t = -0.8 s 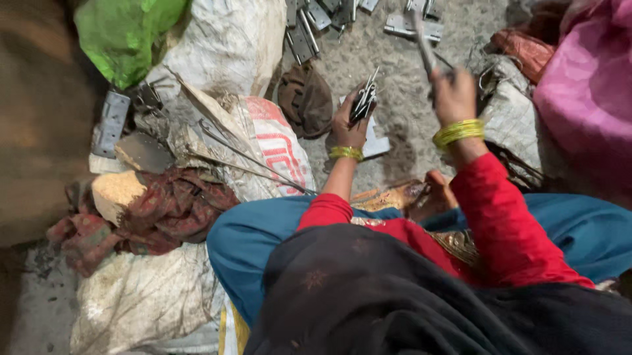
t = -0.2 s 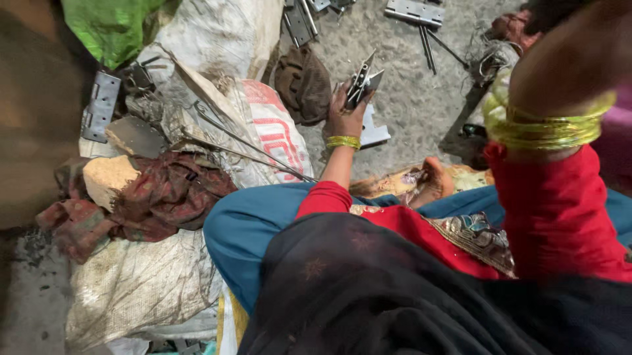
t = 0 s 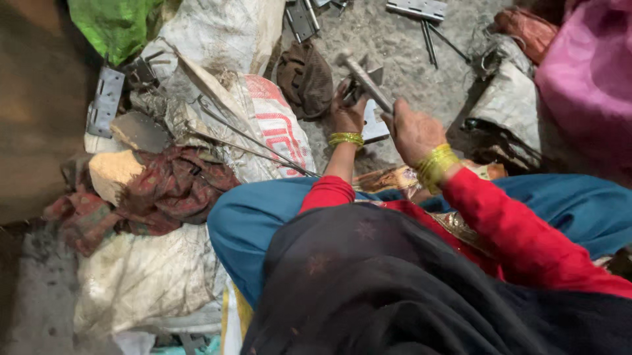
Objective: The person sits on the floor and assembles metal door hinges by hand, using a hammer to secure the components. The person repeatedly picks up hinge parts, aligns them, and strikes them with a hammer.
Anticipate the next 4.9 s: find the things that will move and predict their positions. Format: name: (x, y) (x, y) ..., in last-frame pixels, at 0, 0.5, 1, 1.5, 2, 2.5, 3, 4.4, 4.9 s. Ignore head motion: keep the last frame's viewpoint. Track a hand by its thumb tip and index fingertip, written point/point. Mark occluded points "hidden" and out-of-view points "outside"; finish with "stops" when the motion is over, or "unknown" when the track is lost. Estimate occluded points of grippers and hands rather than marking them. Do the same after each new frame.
metal hammer: (370, 87) (366, 106) (386, 93) (402, 56) (409, 42) (440, 30) (424, 54) (423, 62) (423, 62)
steel door hinge: (359, 84) (364, 85) (367, 85) (364, 75) (367, 80) (369, 77) (370, 78) (290, 19) (371, 82)
left hand: (372, 85)/(355, 70) (373, 89)/(363, 72) (370, 92)/(363, 72) (368, 90)/(357, 75) (375, 89)/(360, 74) (371, 93)/(358, 78) (375, 92)/(364, 77) (288, 26)/(264, 40) (359, 107)/(361, 75)
right hand: (406, 101)/(409, 89) (406, 114)/(411, 110) (405, 105)/(413, 98) (429, 76)/(435, 78) (439, 73)/(439, 70) (434, 61)/(437, 69) (415, 85)/(423, 78) outside (365, 88)/(360, 85)

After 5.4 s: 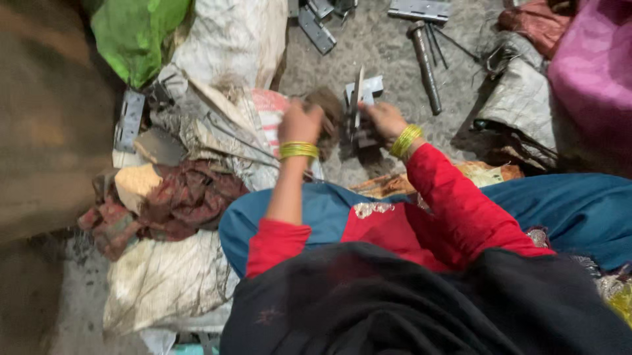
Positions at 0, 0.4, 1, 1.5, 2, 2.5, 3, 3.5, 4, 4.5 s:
steel door hinge: (357, 102) (360, 86) (355, 105) (331, 94) (332, 94) (320, 97) (346, 102) (342, 100) (332, 88) (337, 103)
steel door hinge: (419, 10) (419, 10) (419, 10) (419, 10) (411, 13) (382, 102) (371, 111) (368, 111) (376, 73) (376, 93)
brown cloth: (324, 116) (138, 125) stops
left hand: (318, 111)/(298, 104) (250, 92)/(216, 85) (355, 97)/(350, 109) (306, 99)/(314, 97) (325, 86)/(330, 82) (327, 92)/(324, 88) (361, 93)/(350, 113) (359, 91)/(353, 101) (342, 87)/(341, 90) (349, 93)/(345, 109)
right hand: (358, 106)/(353, 113) (361, 99)/(358, 105) (368, 112)/(366, 113) (352, 89)/(349, 90) (439, 22)/(434, 9) (386, 83)/(384, 76) (374, 107)/(372, 100) (387, 104)/(379, 91) (377, 101)/(381, 85) (382, 105)/(377, 104)

